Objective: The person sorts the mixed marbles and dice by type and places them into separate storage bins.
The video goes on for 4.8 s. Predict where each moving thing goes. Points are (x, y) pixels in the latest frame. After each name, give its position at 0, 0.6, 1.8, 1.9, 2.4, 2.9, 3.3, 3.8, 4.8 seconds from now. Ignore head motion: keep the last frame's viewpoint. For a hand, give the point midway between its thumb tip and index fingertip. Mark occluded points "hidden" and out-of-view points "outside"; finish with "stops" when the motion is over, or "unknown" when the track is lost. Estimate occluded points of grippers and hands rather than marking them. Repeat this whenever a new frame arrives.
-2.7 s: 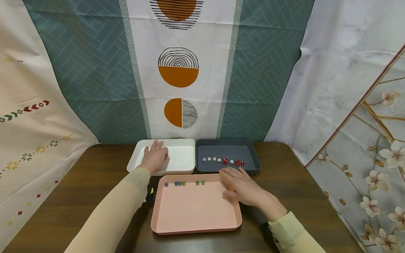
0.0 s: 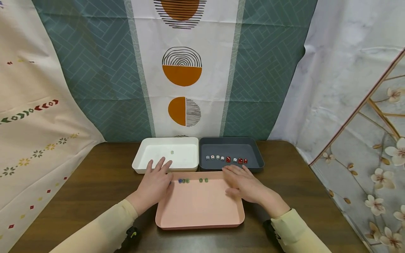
light blue glass marble: hidden hidden (165, 163) hidden hidden hidden hidden hidden (170, 152)
left hand: (167, 183) (166, 184) (162, 164) (161, 161) (159, 156) (161, 156) (163, 156) unknown

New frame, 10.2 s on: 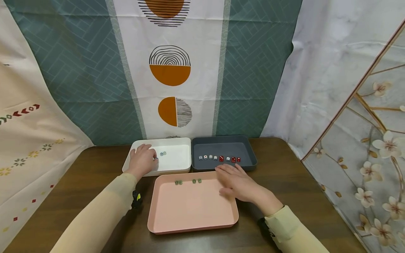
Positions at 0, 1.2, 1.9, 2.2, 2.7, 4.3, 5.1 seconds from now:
dark blue glass marble: (156, 159) hidden (164, 152) stops
left hand: (152, 160) (153, 159) (152, 156) (153, 157) (158, 165) (173, 184) (172, 187)

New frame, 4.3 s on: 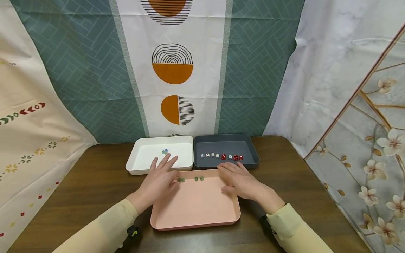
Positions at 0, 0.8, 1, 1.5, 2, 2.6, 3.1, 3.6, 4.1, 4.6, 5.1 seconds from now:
green glass marble: (179, 180) (178, 180) (178, 180) (178, 180) (175, 176) (167, 167) (161, 160) (158, 158) (159, 157) (161, 155) (162, 154)
left hand: (176, 181) (175, 185) (174, 185) (174, 184) (171, 180) (163, 170) (157, 163) (154, 159) (155, 159) stops

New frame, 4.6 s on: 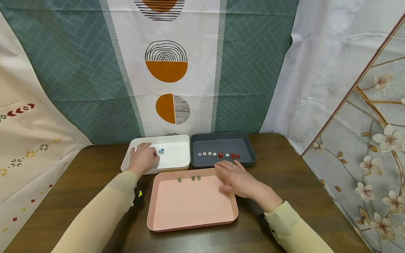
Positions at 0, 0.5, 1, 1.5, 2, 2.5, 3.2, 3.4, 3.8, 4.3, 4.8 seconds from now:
left hand: (154, 158) (154, 158) (152, 159) (151, 157) (155, 158) (160, 163) (166, 171) (167, 173) (172, 177) (176, 180) (177, 182)

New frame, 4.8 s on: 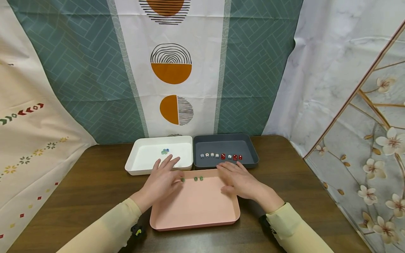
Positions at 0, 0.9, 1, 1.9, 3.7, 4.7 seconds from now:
green glass marble: (183, 180) (181, 181) (180, 182) (180, 181) (165, 165) (159, 157)
left hand: (180, 181) (178, 184) (177, 185) (178, 185) (161, 166) (156, 159)

